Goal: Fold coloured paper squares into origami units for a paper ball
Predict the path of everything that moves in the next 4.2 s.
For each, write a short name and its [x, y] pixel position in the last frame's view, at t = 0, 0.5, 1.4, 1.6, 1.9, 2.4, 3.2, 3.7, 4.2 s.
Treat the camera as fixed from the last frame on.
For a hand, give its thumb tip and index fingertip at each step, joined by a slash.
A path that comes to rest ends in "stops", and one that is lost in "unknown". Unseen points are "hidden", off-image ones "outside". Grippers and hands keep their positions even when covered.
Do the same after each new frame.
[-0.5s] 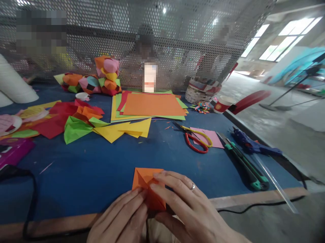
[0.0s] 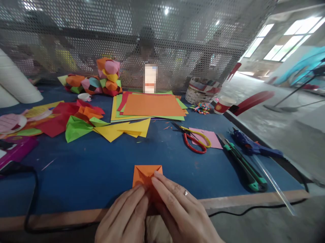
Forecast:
folded orange origami paper: [148, 182] [149, 182] [146, 186] [149, 181] [150, 180] [149, 183] [148, 181] [153, 185] [159, 173]
left hand: [131, 214]/[148, 196] [134, 201]/[141, 188] [127, 186]/[131, 198] [130, 184]/[137, 194] [132, 189]/[142, 199] [138, 193]/[136, 201] [138, 164]/[139, 168] [143, 164]/[146, 169] [137, 172]/[131, 146]
right hand: [165, 199]/[153, 181] [165, 205]/[152, 196] [157, 207]/[152, 188] [157, 199]/[148, 188] [157, 202]/[152, 191] [157, 202]/[152, 193] [167, 184]/[153, 180] [159, 189]/[156, 183] [164, 174]/[161, 180]

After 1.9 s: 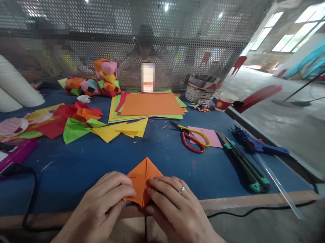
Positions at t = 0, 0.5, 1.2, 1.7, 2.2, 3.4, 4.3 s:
folded orange origami paper: [144, 181] [142, 184] [141, 182] [146, 186] [153, 173] [155, 181] [156, 180]
left hand: [125, 190]/[135, 200] [131, 194]/[129, 202] [131, 164]/[134, 168] [135, 165]/[138, 170] [128, 173]/[124, 147] [141, 185]/[138, 176] [137, 186]/[146, 181]
right hand: [150, 203]/[146, 192] [150, 203]/[146, 194] [161, 185]/[147, 181] [154, 189]/[151, 183] [157, 174]/[155, 181] [156, 183]/[147, 175] [155, 180]/[148, 182]

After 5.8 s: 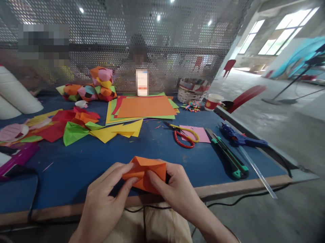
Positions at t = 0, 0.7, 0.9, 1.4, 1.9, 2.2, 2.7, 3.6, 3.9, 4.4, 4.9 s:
folded orange origami paper: [146, 174] [147, 176] [146, 179] [144, 183] [135, 176] [142, 174] [136, 172] [140, 174] [142, 173] [142, 173] [144, 167]
left hand: [133, 174]/[136, 167] [132, 175]/[137, 170] [128, 175]/[134, 171] [132, 174]/[131, 168] [123, 174]/[122, 169] [132, 175]/[134, 164] [137, 173]/[144, 170] [140, 180]/[143, 198] [143, 183]/[141, 201] [146, 183]/[140, 203] [145, 184]/[140, 197]
right hand: [148, 171]/[146, 182] [153, 177]/[142, 183] [153, 179]/[137, 179] [145, 184]/[135, 187] [138, 184]/[139, 157] [150, 179]/[143, 152] [143, 173]/[141, 149] [147, 168]/[143, 142] [149, 168]/[143, 142] [150, 168]/[143, 142] [149, 167]/[147, 145]

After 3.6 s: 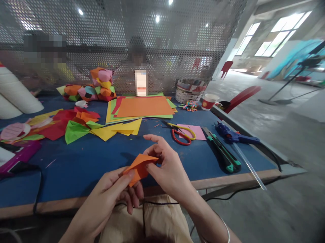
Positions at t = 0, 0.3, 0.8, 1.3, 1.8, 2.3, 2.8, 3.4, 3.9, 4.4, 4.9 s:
folded orange origami paper: [139, 168] [141, 167] [141, 167] [143, 162] [145, 161] [141, 166] [136, 163] [132, 184] [128, 184] [135, 179] [133, 176]
left hand: [139, 173]/[142, 190] [142, 175]/[140, 193] [144, 175]/[139, 195] [144, 177]/[139, 190] [137, 174]/[142, 180] [138, 174]/[136, 189] [140, 172]/[133, 188] [133, 175]/[138, 169] [127, 173]/[130, 171] [127, 175]/[136, 175] [126, 172]/[133, 177]
right hand: [146, 162]/[142, 139] [147, 163]/[142, 139] [148, 163]/[142, 138] [148, 161]/[146, 142] [146, 160]/[146, 141] [140, 166]/[140, 146] [140, 175]/[144, 149] [146, 185]/[142, 149] [148, 176]/[145, 181] [146, 176]/[140, 181] [145, 173]/[139, 177]

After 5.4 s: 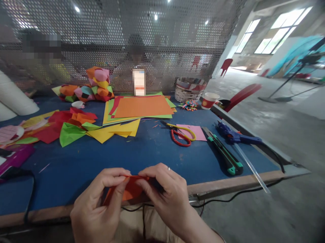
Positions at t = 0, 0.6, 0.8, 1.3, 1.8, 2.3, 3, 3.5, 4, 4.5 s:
folded orange origami paper: [128, 188] [128, 190] [128, 189] [129, 185] [132, 189] [132, 189] [129, 187] [134, 186] [133, 181] [134, 181]
left hand: [121, 181]/[124, 185] [123, 183]/[125, 188] [123, 181]/[123, 188] [126, 174]/[118, 174] [131, 178]/[126, 169] [129, 178]/[130, 178] [122, 184]/[125, 170] [124, 183]/[135, 161] [126, 196]/[133, 186] [140, 203]/[140, 184]
right hand: [139, 178]/[137, 180] [141, 174]/[142, 181] [146, 173]/[142, 180] [148, 168]/[141, 161] [143, 174]/[139, 182] [146, 179]/[142, 186] [147, 184]/[138, 180] [144, 178]/[140, 182] [146, 176]/[140, 163] [143, 171]/[140, 163]

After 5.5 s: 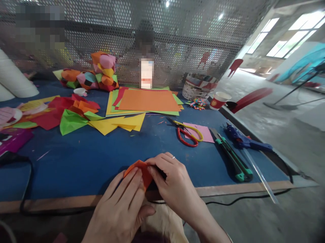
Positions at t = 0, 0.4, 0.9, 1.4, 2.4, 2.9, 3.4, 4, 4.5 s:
left hand: [150, 202]/[147, 183] [149, 210]/[147, 179] [151, 199]/[147, 181] [149, 199]/[144, 181] [140, 200]/[140, 184] [141, 200]/[141, 183] [142, 200]/[141, 185] [143, 202]/[141, 186] [147, 200]/[142, 183]
right hand: [151, 164]/[143, 167] [153, 169]/[144, 167] [153, 173]/[145, 160] [153, 172]/[142, 156] [153, 183]/[142, 159] [160, 187]/[153, 163] [152, 175]/[144, 148] [145, 179]/[139, 151] [152, 175]/[152, 149]

